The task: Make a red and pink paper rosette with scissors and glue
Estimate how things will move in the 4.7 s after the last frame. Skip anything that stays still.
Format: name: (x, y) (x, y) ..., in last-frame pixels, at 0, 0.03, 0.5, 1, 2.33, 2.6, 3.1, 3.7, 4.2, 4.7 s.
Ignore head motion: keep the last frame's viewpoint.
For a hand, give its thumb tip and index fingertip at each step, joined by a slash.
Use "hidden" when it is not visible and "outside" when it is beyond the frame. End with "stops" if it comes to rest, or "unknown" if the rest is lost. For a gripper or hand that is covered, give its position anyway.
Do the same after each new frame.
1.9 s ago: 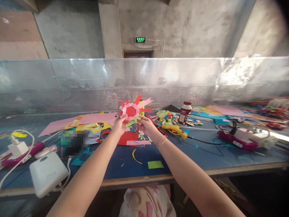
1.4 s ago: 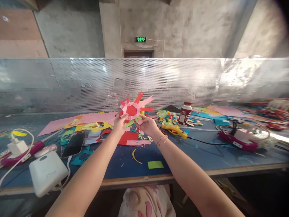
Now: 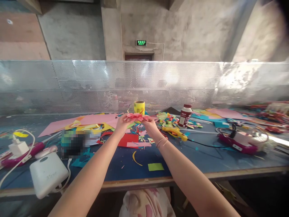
red and pink paper rosette: (136, 118) (136, 119) (136, 120) (137, 116) (129, 112) (136, 121) (144, 139) (141, 138) stops
yellow hot glue gun: (174, 131) (174, 131) (174, 131) (174, 131) (174, 131) (172, 130) (172, 130) (175, 119) (155, 129) (153, 130)
right hand: (141, 120)/(142, 120) (141, 120)/(142, 119) (141, 122)/(140, 119) (139, 121)/(141, 122) (146, 125)/(146, 123) (175, 136)/(180, 130) (174, 134)/(175, 133) (176, 127)/(177, 126) (159, 135)/(162, 132) (159, 136)/(161, 133)

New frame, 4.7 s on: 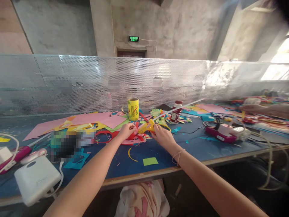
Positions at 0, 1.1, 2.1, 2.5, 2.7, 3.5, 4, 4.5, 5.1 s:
red and pink paper rosette: (135, 134) (136, 134) (137, 135) (137, 135) (137, 135) (137, 136) (136, 137) (133, 124) (125, 112)
yellow hot glue gun: (147, 127) (152, 125) (162, 122) (163, 122) (165, 121) (169, 119) (178, 123) (185, 127) (191, 128)
left hand: (137, 129)/(136, 129) (138, 130)/(137, 131) (139, 130)/(136, 137) (138, 130)/(136, 136) (138, 131)/(136, 137) (137, 132)/(137, 135) (130, 140)/(136, 133) (129, 122)/(132, 121) (116, 112)/(118, 110)
right hand: (152, 132)/(154, 129) (154, 131)/(159, 128) (161, 128)/(167, 127) (162, 127)/(169, 126) (161, 127)/(170, 126) (166, 126)/(174, 123) unknown

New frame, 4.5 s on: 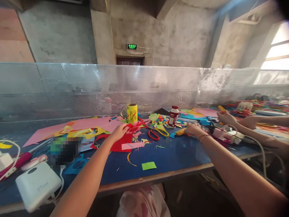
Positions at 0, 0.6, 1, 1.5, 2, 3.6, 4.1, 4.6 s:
red and pink paper rosette: (132, 128) (124, 118) (126, 123) (129, 135) (130, 137) (131, 136) (133, 134) (132, 131)
left hand: (128, 127)/(131, 126) (116, 117)/(117, 115) (119, 115)/(120, 117) (127, 122)/(126, 127) (131, 128)/(128, 130) (133, 129)/(133, 127) (132, 129)/(129, 124) (130, 125)/(128, 124)
right hand: (185, 127)/(185, 125) (136, 118)/(141, 115) (143, 119)/(149, 114) (133, 130)/(132, 129) (133, 131)/(131, 132) (133, 130)/(135, 124) (135, 127)/(139, 122) (136, 127)/(139, 124)

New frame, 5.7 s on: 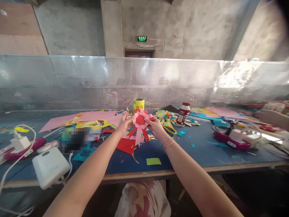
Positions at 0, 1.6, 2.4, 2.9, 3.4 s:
red and pink paper rosette: (140, 120) hidden (138, 129) stops
red and yellow scissors: (166, 127) (166, 127) (158, 130) stops
red paper sheet: (126, 145) (123, 143) (119, 140) (111, 104) (118, 100)
left hand: (135, 118)/(132, 114) (124, 129)/(123, 125) (115, 135)/(115, 130) (106, 109)/(106, 107) (110, 106)/(110, 103)

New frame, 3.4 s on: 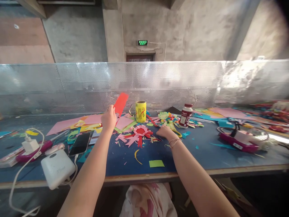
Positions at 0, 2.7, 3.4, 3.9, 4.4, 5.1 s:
red and yellow scissors: (159, 130) hidden (149, 125) stops
red paper sheet: (121, 104) (129, 115) (130, 116) (129, 117) (132, 120) (132, 123)
left hand: (113, 109)/(112, 107) (124, 115)/(124, 114) (125, 116)/(124, 114) (124, 117)/(124, 115) (127, 121)/(127, 117) (128, 123)/(128, 122)

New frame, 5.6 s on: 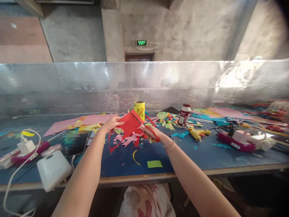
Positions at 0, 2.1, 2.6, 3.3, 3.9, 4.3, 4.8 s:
yellow hot glue gun: (198, 133) (198, 133) (198, 133) (198, 113) (168, 117) (163, 120) (162, 120)
red and yellow scissors: (144, 125) (159, 133) stops
red paper sheet: (130, 124) (107, 130) stops
small red paper strip: hidden hidden (122, 108) (135, 118) (147, 127) stops
right hand: (140, 125)/(146, 134) (174, 115)/(174, 118) (208, 129)/(198, 125) (198, 119)/(202, 116) (164, 119)/(168, 121) (162, 125)/(166, 126) (162, 125)/(165, 127)

